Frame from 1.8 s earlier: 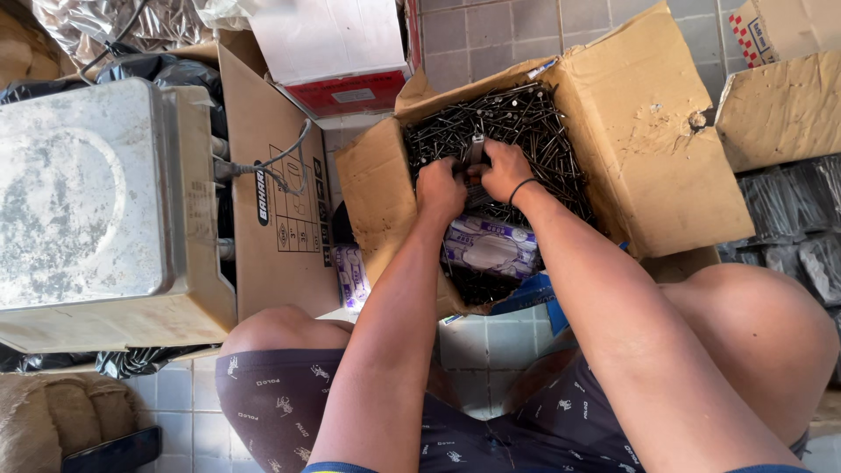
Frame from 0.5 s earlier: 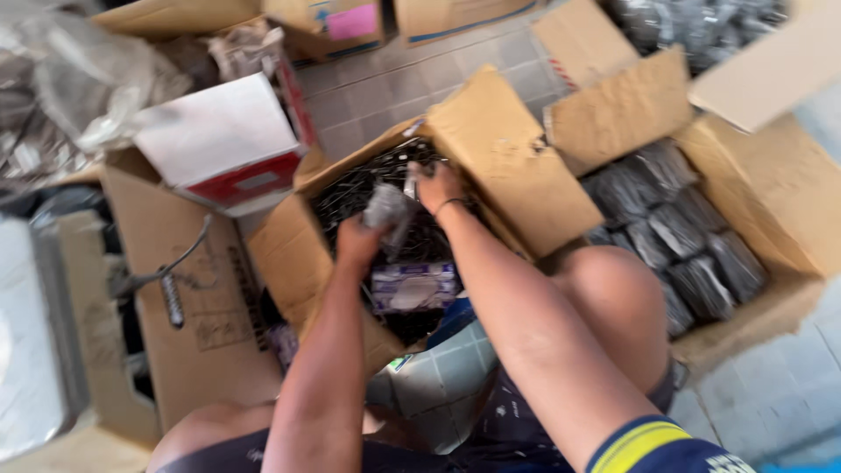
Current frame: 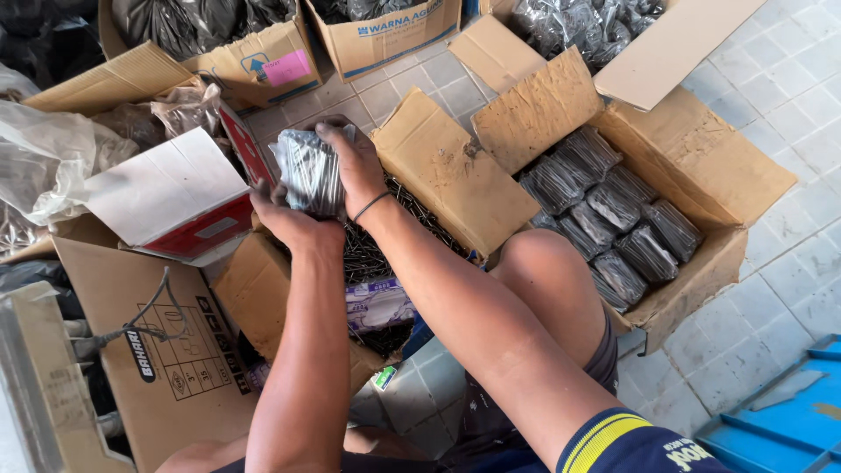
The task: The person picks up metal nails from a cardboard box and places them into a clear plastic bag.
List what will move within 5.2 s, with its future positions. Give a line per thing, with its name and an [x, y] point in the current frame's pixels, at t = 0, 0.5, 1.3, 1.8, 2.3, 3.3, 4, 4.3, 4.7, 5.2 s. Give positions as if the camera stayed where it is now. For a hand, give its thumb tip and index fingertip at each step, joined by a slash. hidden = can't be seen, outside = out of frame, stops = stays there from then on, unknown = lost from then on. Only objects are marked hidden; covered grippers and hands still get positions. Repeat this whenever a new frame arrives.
filled plastic bag of nails: [310, 171] [301, 173] [275, 158] [320, 139] [429, 144] [604, 280] [604, 292] hidden hidden hidden
left hand: [254, 176]/[278, 181] [262, 180]/[286, 167] [220, 180]/[246, 167] [234, 117]/[310, 98] [390, 120]/[447, 116] [620, 195]/[597, 201] [635, 192]/[618, 188] [512, 119]/[504, 115] [256, 223]/[258, 221] [302, 258]/[292, 250]
right hand: [307, 127]/[308, 124] [288, 131]/[297, 123] [253, 198]/[284, 132] [313, 178]/[319, 118] [419, 199]/[420, 109] [602, 307]/[624, 265] [610, 303]/[610, 280] [544, 205]/[546, 179] [302, 228]/[316, 210] [375, 317]/[379, 299]

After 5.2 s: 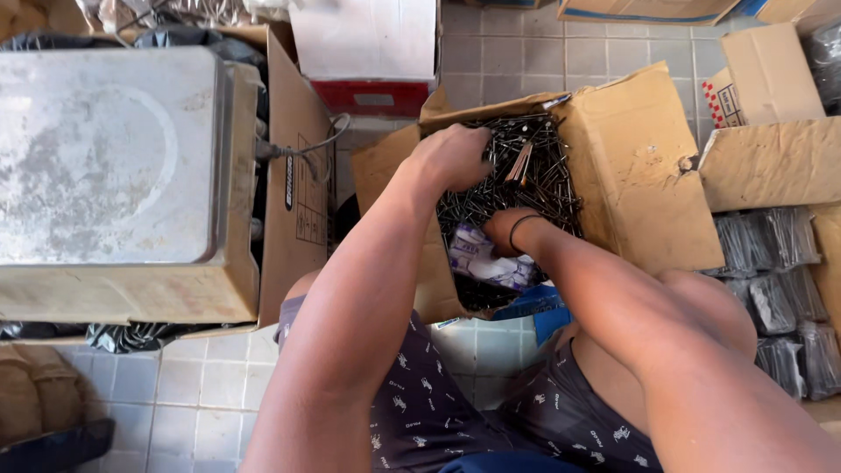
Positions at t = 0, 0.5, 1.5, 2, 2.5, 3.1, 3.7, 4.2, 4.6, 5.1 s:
purple and white packet of bags: [490, 259] [495, 215] [520, 96] [530, 131] [506, 138] [505, 116] [461, 102] [483, 142] [555, 149] [538, 148]
clear plastic bag: hidden hidden hidden hidden hidden [501, 102] [483, 122] [678, 7] [690, 60] [607, 113]
left hand: [491, 164]/[479, 151] [471, 156]/[460, 146] [502, 70]/[473, 44] [537, 129]/[521, 84] [470, 108]/[485, 94] [486, 107]/[483, 83] [451, 97]/[458, 88] [445, 117]/[458, 100] [531, 138]/[520, 120] [529, 144]/[532, 133]
right hand: [492, 253]/[500, 240] [494, 198]/[482, 173] [528, 106]/[537, 90] [513, 97]/[515, 93] [500, 111]/[506, 124] [517, 118]/[523, 112] [507, 141]/[480, 151] [742, 25]/[761, 2] [685, 72]/[702, 67] [564, 150]/[561, 150]

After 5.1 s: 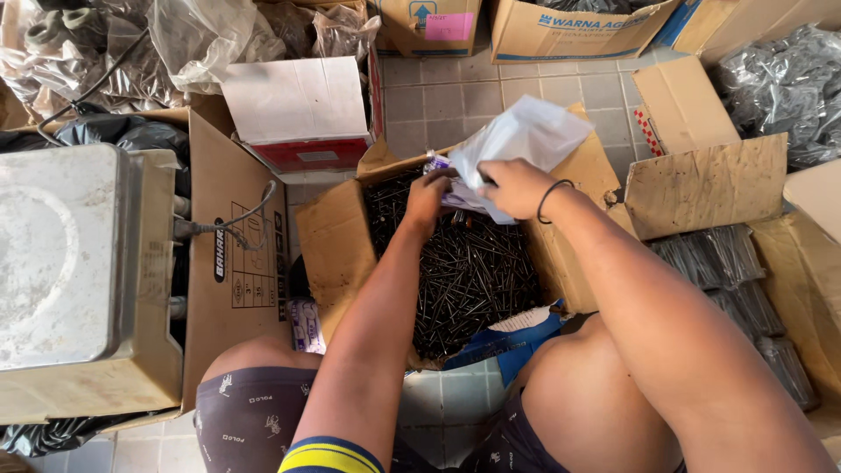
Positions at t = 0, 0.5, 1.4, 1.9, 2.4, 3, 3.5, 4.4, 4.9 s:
purple and white packet of bags: [460, 188] [453, 193] [455, 195] [444, 210] [447, 233] [450, 261] stops
clear plastic bag: [515, 151] [501, 158] [508, 183] [485, 220] [476, 243] [492, 244] [449, 234] [446, 246] [438, 325]
clear plastic bag: [541, 134] [519, 137] [534, 145] [517, 166] [454, 308] stops
left hand: [455, 183]/[459, 171] [453, 193]/[450, 193] [456, 208]/[409, 181] [421, 199]/[445, 226] [444, 212]/[442, 215] [464, 246]/[472, 249] [449, 263]/[444, 250] [432, 268]/[436, 254] [414, 294]/[418, 277]
right hand: [480, 189]/[480, 188] [463, 243]/[482, 226] [495, 205]/[494, 197] [480, 221]/[494, 208] [442, 240]/[459, 230] [476, 279]/[480, 271] [460, 281]/[465, 272] [452, 285]/[459, 263] [455, 368]/[461, 355]

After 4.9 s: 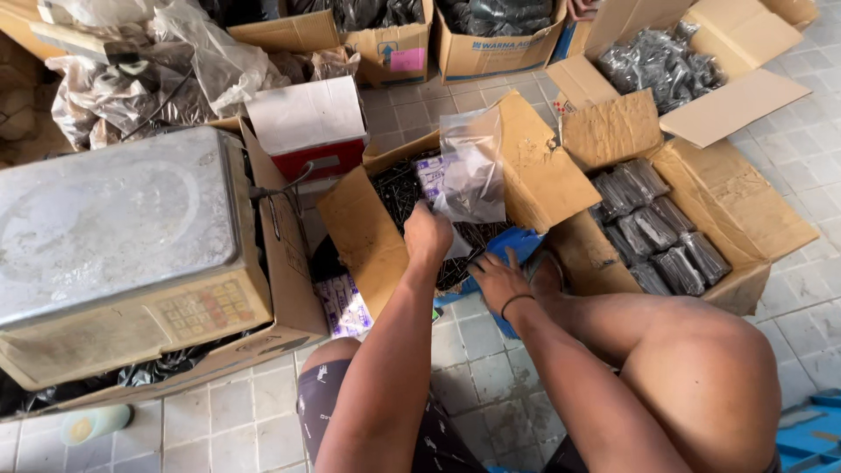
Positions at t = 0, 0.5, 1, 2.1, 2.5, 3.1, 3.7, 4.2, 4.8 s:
clear plastic bag: [453, 238] [439, 236] [455, 242] [459, 252] [420, 247] [436, 243] [431, 249] [444, 256] [439, 244]
cardboard box of loose nails: [447, 210] [443, 215] [442, 234] [454, 228] [449, 234] stops
left hand: [433, 213]/[431, 207] [426, 209]/[423, 201] [436, 208]/[435, 204] [398, 259]/[398, 265] [388, 277]/[396, 279] [409, 270]/[412, 271] [420, 271]/[410, 277] [424, 258]/[426, 259] [433, 252]/[434, 243]
right hand: [471, 285]/[472, 275] [433, 309]/[430, 304] [439, 338]/[432, 322] [445, 325]/[442, 312] [466, 343]/[456, 341] [422, 290]/[425, 279] [432, 282]/[425, 271] [461, 252]/[459, 246] [437, 256]/[444, 237]

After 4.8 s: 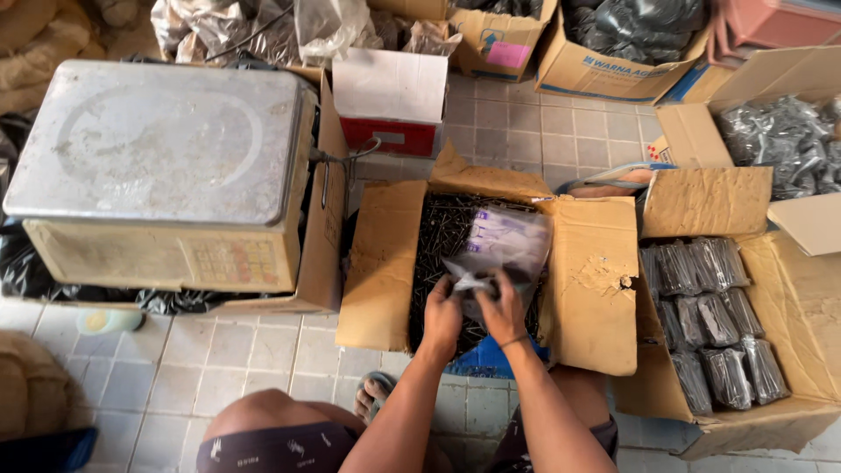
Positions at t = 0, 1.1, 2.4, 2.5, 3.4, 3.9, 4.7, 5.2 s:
clear plastic bag: [473, 277] [471, 283] [463, 292] [454, 295] [473, 294] [463, 290] [446, 280] [446, 273]
clear plastic bag: [514, 252] [514, 252] [514, 252] [514, 252] [514, 252] [514, 252] [508, 262] [519, 214]
left hand: [464, 284]/[468, 273] [464, 299]/[458, 291] [464, 301]/[446, 289] [451, 301]/[431, 282] [457, 303]/[449, 290] [462, 295]/[446, 285] [423, 277]/[419, 285] [423, 279]/[424, 287]
right hand: [467, 290]/[480, 270] [486, 284]/[496, 276] [476, 298]/[478, 279] [461, 303]/[466, 284] [466, 293]/[481, 283] [481, 289]/[486, 281] [507, 293]/[514, 271] [507, 231]/[519, 224]

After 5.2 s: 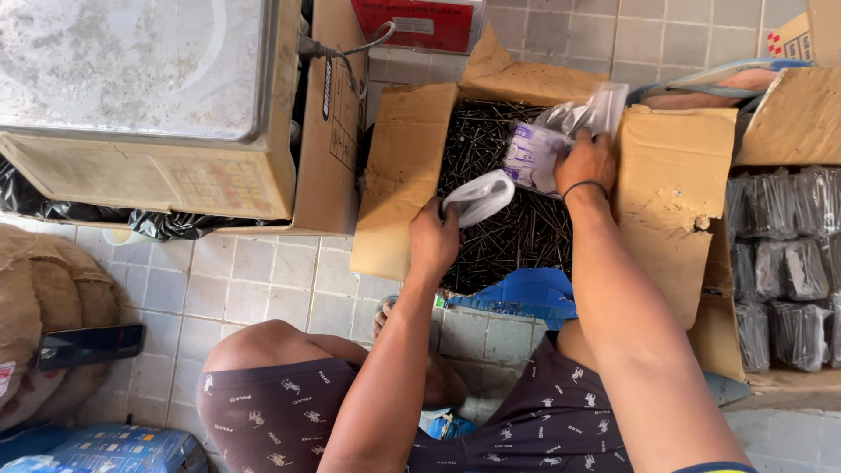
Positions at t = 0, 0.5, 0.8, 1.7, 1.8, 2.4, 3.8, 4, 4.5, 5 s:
clear plastic bag: [480, 198] [478, 194] [483, 194] [464, 183] [466, 183] [467, 184] [469, 186] [471, 186] [489, 206] [495, 233]
clear plastic bag: [581, 126] [550, 132] stops
handful of metal nails: hidden hidden hidden hidden hidden hidden [556, 218] [554, 214] [561, 214] [538, 219]
left hand: [452, 204]/[453, 213] [452, 208]/[461, 214] [459, 206]/[464, 211] [437, 197]/[436, 195] [436, 198]/[430, 191] [436, 198]/[433, 194] [440, 195]/[440, 191] [441, 195]/[441, 191] [458, 211]/[448, 189] [482, 241]/[474, 208]
right hand: [561, 147]/[578, 138] [521, 261]/[526, 253] [505, 324]/[499, 301] [479, 243]/[472, 202] [473, 245]/[469, 196] [471, 241]/[475, 199] [545, 230]/[550, 235] [545, 230]/[547, 235] [544, 215]/[543, 222] [526, 227]/[527, 233]

